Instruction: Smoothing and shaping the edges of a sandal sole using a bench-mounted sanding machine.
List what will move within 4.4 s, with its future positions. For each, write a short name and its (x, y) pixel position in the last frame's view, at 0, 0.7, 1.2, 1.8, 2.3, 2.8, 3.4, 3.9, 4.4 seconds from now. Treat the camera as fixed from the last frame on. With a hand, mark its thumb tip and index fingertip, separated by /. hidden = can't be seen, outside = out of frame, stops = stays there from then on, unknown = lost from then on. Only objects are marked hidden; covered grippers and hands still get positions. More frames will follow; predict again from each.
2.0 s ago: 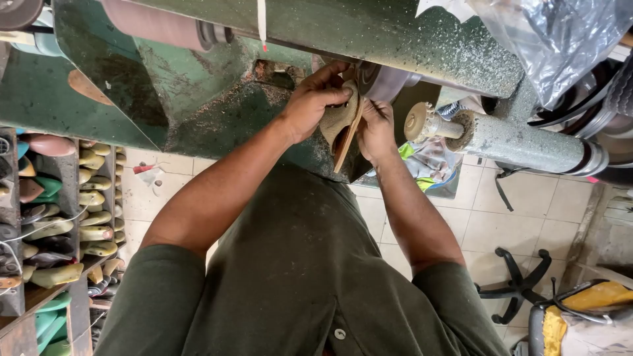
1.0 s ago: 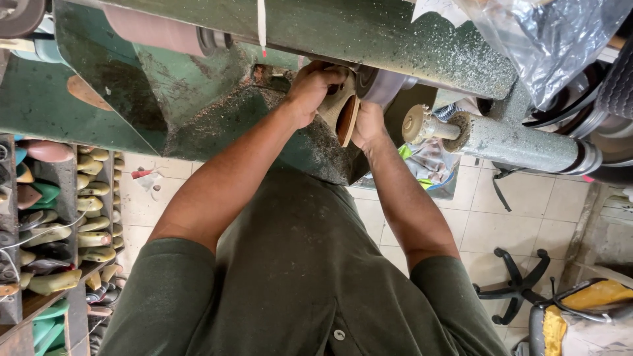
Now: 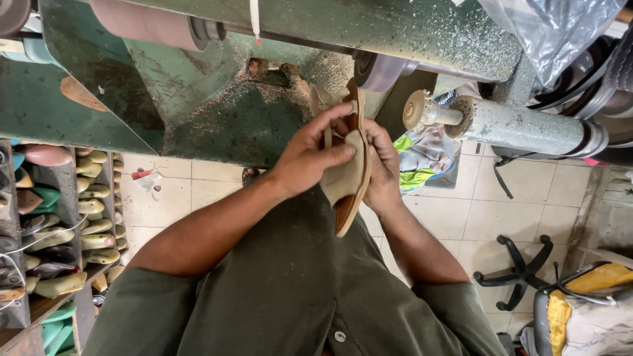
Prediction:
beige strap sandal with brown sole: (351, 163) (346, 151) (344, 128) (341, 117) (340, 109) (340, 103) (327, 136) (331, 162) (338, 139)
left hand: (354, 152)/(352, 108) (349, 135)/(347, 94) (346, 105)/(345, 73) (342, 90)/(347, 66) (340, 82)/(342, 66) (337, 73)/(342, 65) (330, 128)/(332, 95) (337, 151)/(343, 111) (349, 110)/(347, 80)
right hand: (372, 144)/(357, 115) (367, 130)/(355, 105) (365, 104)/(355, 92) (355, 94)/(345, 95) (346, 94)/(337, 90) (345, 95)/(339, 95) (345, 108)/(341, 99) (347, 128)/(350, 97) (355, 95)/(353, 93)

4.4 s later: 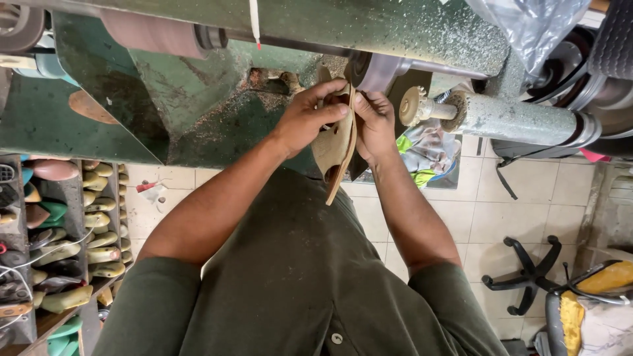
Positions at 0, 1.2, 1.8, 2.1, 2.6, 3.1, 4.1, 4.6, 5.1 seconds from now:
beige strap sandal with brown sole: (339, 138) (342, 161) (343, 131) (342, 123) (335, 110) (325, 119) (340, 112) (337, 103) (342, 113)
left hand: (348, 109)/(345, 81) (340, 154)/(349, 111) (347, 106)/(346, 72) (345, 97)/(345, 62) (332, 92)/(324, 65) (334, 122)/(325, 128) (343, 94)/(344, 93) (335, 84)/(337, 86) (343, 96)/(346, 99)
right hand: (353, 95)/(352, 93) (359, 125)/(359, 95) (353, 81)/(350, 83) (349, 89)/(350, 81) (360, 96)/(333, 98) (329, 169)/(328, 146) (323, 157)/(337, 120) (321, 140)/(333, 107) (324, 159)/(338, 128)

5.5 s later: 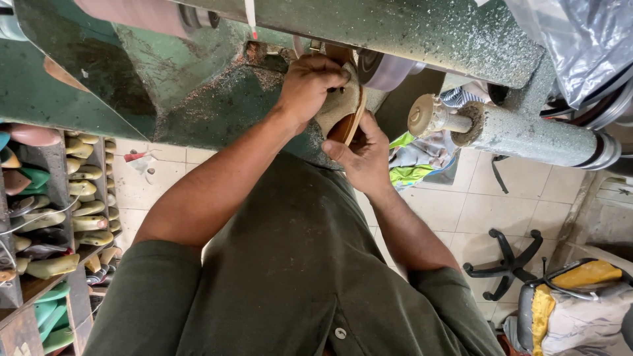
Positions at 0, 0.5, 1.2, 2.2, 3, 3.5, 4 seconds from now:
beige strap sandal with brown sole: (344, 99) (342, 91) (340, 109) (345, 135) (342, 137) (338, 130) (351, 127)
left hand: (344, 78)/(349, 76) (339, 68)/(340, 63) (341, 92)/(338, 97) (353, 114)/(352, 74) (346, 148)/(352, 117) (351, 101)/(357, 80) (350, 127)/(356, 114)
right hand: (325, 142)/(338, 110) (333, 117)/(336, 98) (342, 163)/(348, 107) (368, 90)/(363, 84) (349, 138)/(366, 106) (359, 100)/(362, 81) (351, 133)/(367, 97)

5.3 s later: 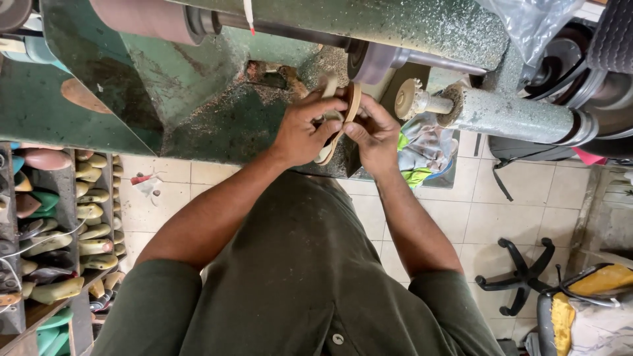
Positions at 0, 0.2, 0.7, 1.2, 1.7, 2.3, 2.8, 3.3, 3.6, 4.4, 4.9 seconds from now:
beige strap sandal with brown sole: (341, 119) (346, 118) (335, 135) (334, 130) (338, 127) (330, 113) (343, 116) (344, 106) (343, 102) (341, 116) (344, 108)
left hand: (340, 118)/(347, 107) (342, 124)/(349, 109) (339, 102)/(347, 82) (338, 90)/(343, 74) (283, 204)/(296, 198) (332, 91)/(318, 70) (340, 70)/(345, 85) (337, 65)/(344, 69) (338, 63)/(342, 62) (344, 137)/(332, 88) (351, 114)/(338, 75)
right hand: (341, 121)/(352, 89) (345, 127)/(357, 94) (358, 99)/(353, 83) (351, 93)/(347, 86) (333, 157)/(358, 132) (329, 170)/(348, 133) (333, 149)/(355, 117) (335, 136)/(355, 102) (334, 132)/(352, 101) (342, 172)/(361, 139) (343, 149)/(362, 117)

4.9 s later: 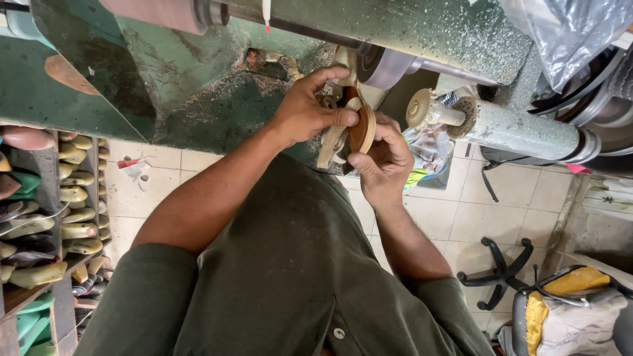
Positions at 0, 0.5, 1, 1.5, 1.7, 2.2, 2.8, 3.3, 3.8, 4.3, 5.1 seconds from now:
beige strap sandal with brown sole: (353, 111) (354, 104) (352, 101) (348, 104) (350, 102) (346, 93) (355, 104) (356, 114) (353, 102) (349, 95) (353, 101)
left hand: (360, 117)/(347, 75) (353, 104)/(348, 62) (351, 103)/(348, 58) (349, 94)/(348, 59) (350, 89)/(345, 55) (347, 77)/(342, 62) (356, 92)/(349, 58) (356, 106)/(344, 74) (352, 88)/(347, 55) (350, 79)/(345, 62) (354, 87)/(349, 56)
right hand: (351, 154)/(372, 122) (350, 143)/(364, 114) (345, 141)/(362, 111) (343, 148)/(361, 116) (344, 142)/(361, 111) (341, 125)/(354, 97) (352, 145)/(365, 114) (353, 161)/(371, 130) (349, 141)/(364, 110) (346, 128)/(358, 99) (349, 140)/(364, 108)

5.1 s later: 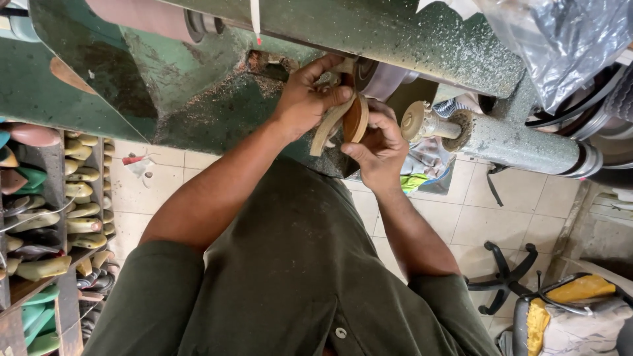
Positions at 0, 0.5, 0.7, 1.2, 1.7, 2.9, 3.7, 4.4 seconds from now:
beige strap sandal with brown sole: (350, 107) (343, 101) (339, 95) (351, 103) (353, 117) (356, 141) (352, 106) (344, 105)
left hand: (352, 92)/(348, 61) (340, 84)/(330, 63) (339, 82)/(331, 76) (347, 86)/(334, 62) (355, 107)/(337, 78) (360, 141)/(345, 103) (350, 93)/(344, 57) (338, 96)/(337, 89)
right hand: (345, 148)/(360, 115) (346, 124)/(352, 98) (343, 107)/(354, 91) (348, 136)/(364, 109) (351, 167)/(368, 131) (351, 202)/(371, 166) (347, 146)/(362, 114) (338, 135)/(351, 109)

